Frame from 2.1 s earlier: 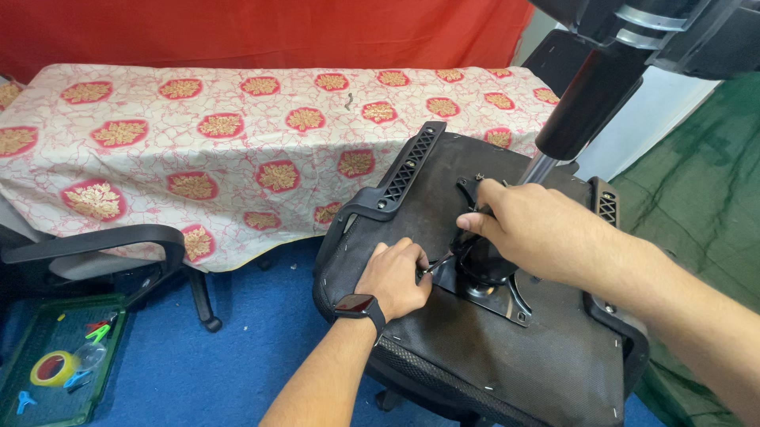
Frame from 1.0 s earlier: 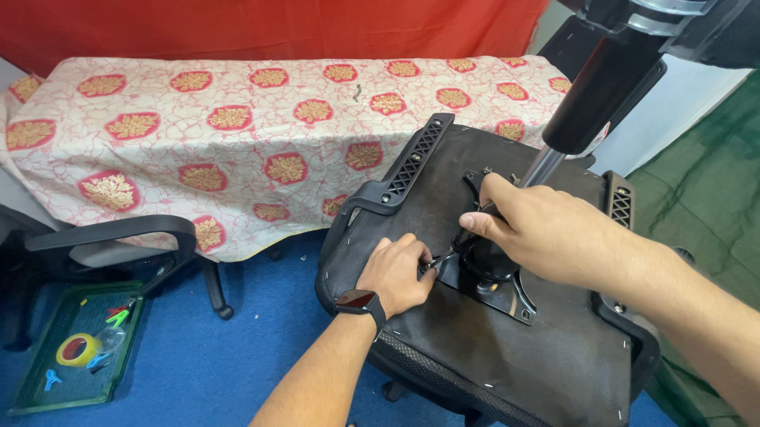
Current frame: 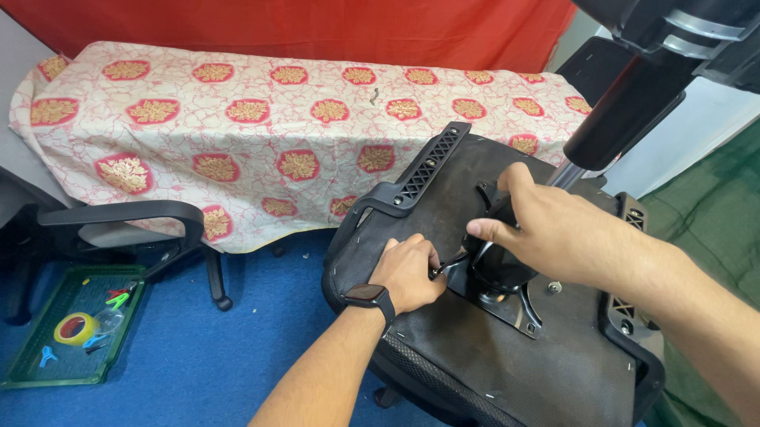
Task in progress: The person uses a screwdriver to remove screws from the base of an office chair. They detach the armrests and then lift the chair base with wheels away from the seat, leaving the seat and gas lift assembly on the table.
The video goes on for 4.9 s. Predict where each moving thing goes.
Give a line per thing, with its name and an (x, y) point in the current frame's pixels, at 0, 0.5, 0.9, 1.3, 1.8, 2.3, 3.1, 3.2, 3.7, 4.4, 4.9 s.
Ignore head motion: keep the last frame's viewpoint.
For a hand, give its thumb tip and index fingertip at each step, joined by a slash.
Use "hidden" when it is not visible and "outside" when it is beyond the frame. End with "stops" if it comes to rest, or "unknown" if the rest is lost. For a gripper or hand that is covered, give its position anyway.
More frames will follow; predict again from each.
black-handled screwdriver: (484, 232) (474, 240) (473, 240) (477, 241) (471, 243) (478, 242) (468, 249) (464, 247) (473, 245) (651, 287) (693, 299)
small metal screw: hidden hidden hidden hidden hidden hidden hidden hidden hidden (524, 326) (555, 286)
left hand: (441, 277)/(432, 269) (442, 280)/(432, 270) (443, 279)/(432, 271) (441, 278)/(432, 271) (443, 280)/(433, 273) (441, 283)/(433, 271) (439, 283)/(432, 271) (443, 280)/(433, 270) (441, 275)/(429, 268) (525, 332)/(503, 334) (553, 310)/(552, 306)
right hand: (485, 228)/(516, 199) (482, 248)/(468, 224) (481, 243)/(468, 215) (477, 243)/(478, 193) (481, 255)/(453, 211) (483, 239)/(514, 206) (478, 240)/(502, 233) (472, 258)/(469, 237) (483, 235)/(491, 218) (718, 273)/(704, 270) outside/(750, 291)

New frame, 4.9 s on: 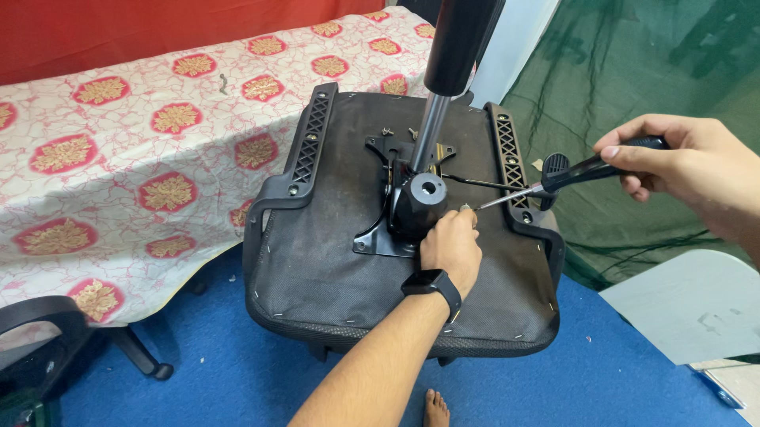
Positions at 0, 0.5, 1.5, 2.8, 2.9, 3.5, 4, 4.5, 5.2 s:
black-handled screwdriver: (568, 177) (563, 151) (545, 273) (544, 274) (543, 274) (542, 279) (495, 246) (408, 196) (349, 206)
black office chair seat with armrests: (404, 219) (404, 219) (410, 223) (407, 228) (407, 228) (410, 230) (416, 231) (426, 228) (441, 230)
chair base with gas lift and mounting plate: (448, 77) (448, 77) (451, 76) (451, 62) (451, 63) (444, 69) (447, 65) (448, 69) (462, 70)
left hand: (472, 231)/(471, 228) (452, 256)/(452, 255) (416, 235)/(382, 216) (386, 220)/(389, 207) (383, 226)/(388, 205) (371, 222)/(374, 215) (300, 199)/(279, 176) (302, 216)/(291, 201) (333, 236)/(301, 233)
right hand: (612, 152)/(602, 154) (598, 125)/(602, 114) (479, 248)/(491, 209) (484, 267)/(486, 207) (483, 269)/(487, 207) (488, 270)/(493, 218) (462, 216)/(465, 195) (403, 182)/(409, 162) (346, 193)/(356, 172)

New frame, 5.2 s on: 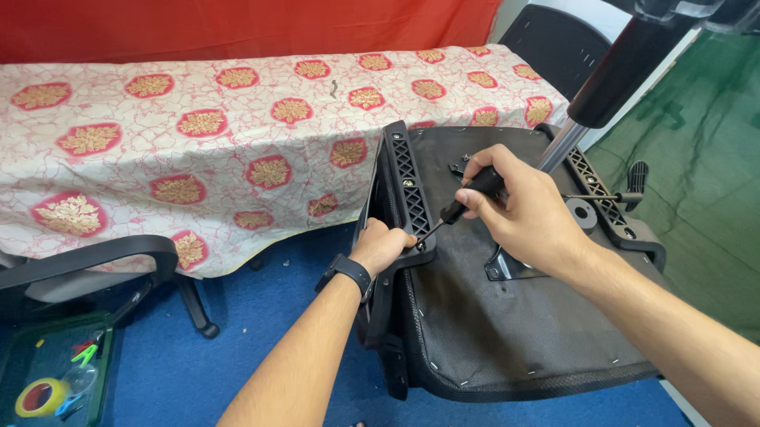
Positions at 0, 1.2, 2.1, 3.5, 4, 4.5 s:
black-handled screwdriver: (458, 206) (447, 206) (443, 201) (453, 195) (449, 199) (447, 201)
left hand: (413, 238)/(380, 229) (412, 236)/(416, 245) (410, 240)/(420, 240) stops
right hand: (460, 195)/(472, 178) (440, 187)/(478, 173) (431, 181)/(476, 172) (456, 177)/(477, 165) (453, 185)/(475, 169) (448, 188)/(469, 169)

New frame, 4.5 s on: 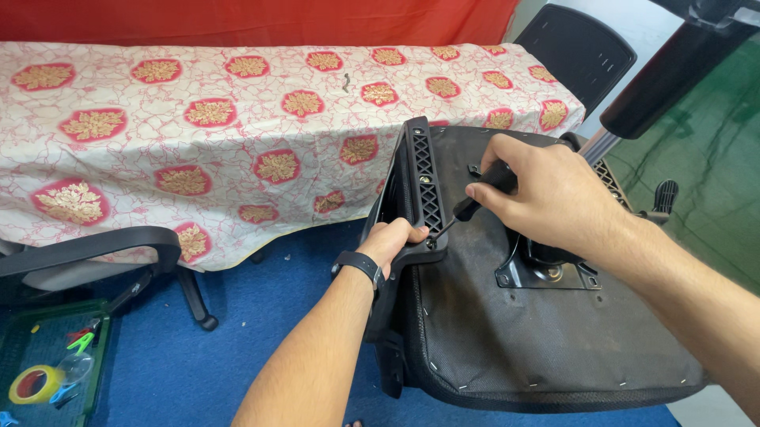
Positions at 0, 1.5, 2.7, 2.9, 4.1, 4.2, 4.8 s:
black-handled screwdriver: (470, 204) (467, 207) (485, 219) (487, 218) (497, 223) (488, 219) (494, 226)
small metal screw: (431, 244) (433, 244) (450, 258) stops
left hand: (422, 231)/(427, 236) (427, 231)/(430, 244) (439, 246)/(442, 259) (438, 245)/(444, 259) (440, 248)/(445, 262) stops
right hand: (473, 191)/(496, 172) (472, 193)/(481, 171) (475, 233)/(469, 205) (498, 200)/(530, 192) (507, 208)/(513, 192) (515, 236)/(489, 203) (515, 212)/(510, 197)

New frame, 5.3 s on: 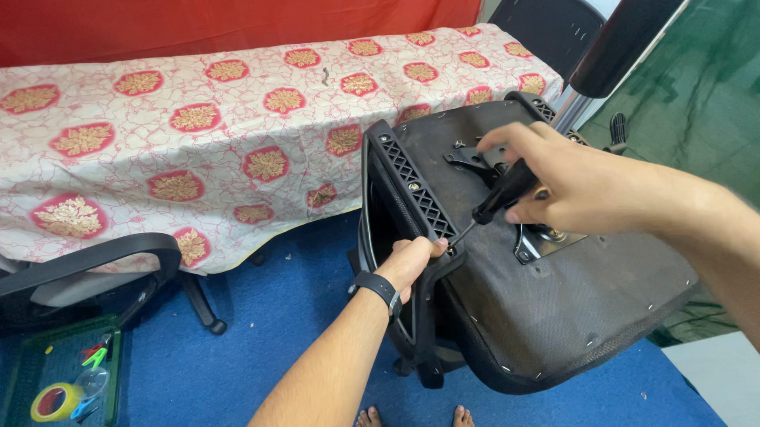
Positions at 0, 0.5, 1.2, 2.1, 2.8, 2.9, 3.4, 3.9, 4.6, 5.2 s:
left hand: (444, 240)/(429, 253) (445, 251)/(437, 225) (452, 259)/(448, 244) (454, 254)/(442, 245) (456, 252)/(442, 242) (454, 253)/(443, 239) (454, 253)/(446, 239) (455, 252)/(442, 240) (456, 252)/(444, 239) (455, 252)/(450, 242)
right hand: (503, 213)/(477, 154) (519, 192)/(531, 173) (508, 197)/(533, 159) (491, 229)/(467, 195) (506, 221)/(494, 173) (506, 202)/(525, 159) (500, 203)/(505, 186) (499, 226)/(467, 190) (509, 212)/(495, 208) (495, 197)/(493, 161)

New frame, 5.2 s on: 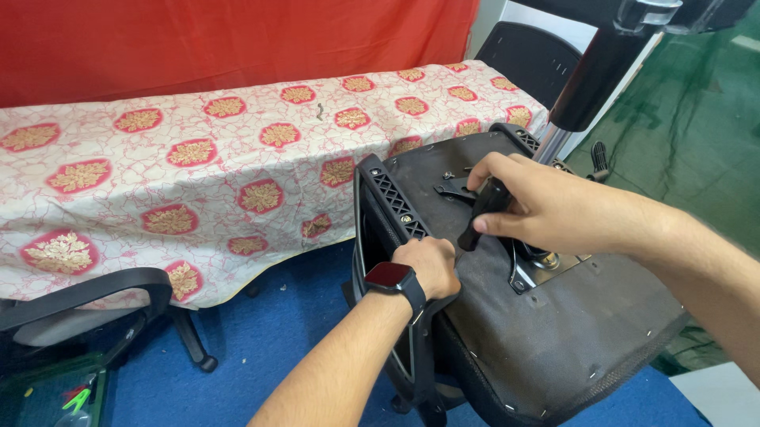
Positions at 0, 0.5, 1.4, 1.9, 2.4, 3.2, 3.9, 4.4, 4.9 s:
black-handled screwdriver: (474, 231) (479, 233) (492, 239) (545, 206) (563, 204) (537, 189) (524, 182) (525, 189) (527, 196)
left hand: (445, 279)/(441, 269) (446, 279)/(454, 264) (446, 285)/(445, 275) (444, 283)/(437, 275) (439, 294)/(435, 291) (440, 294)/(433, 291) (445, 290)/(436, 286) (440, 283)/(436, 288) (446, 284)/(438, 286)
right hand: (477, 226)/(475, 192) (499, 219)/(504, 186) (514, 228)/(516, 222) (574, 196)/(564, 185) (591, 198)/(580, 186) (562, 180)/(552, 172) (548, 174)/(533, 166) (539, 181)/(534, 173) (542, 189)/(536, 182)

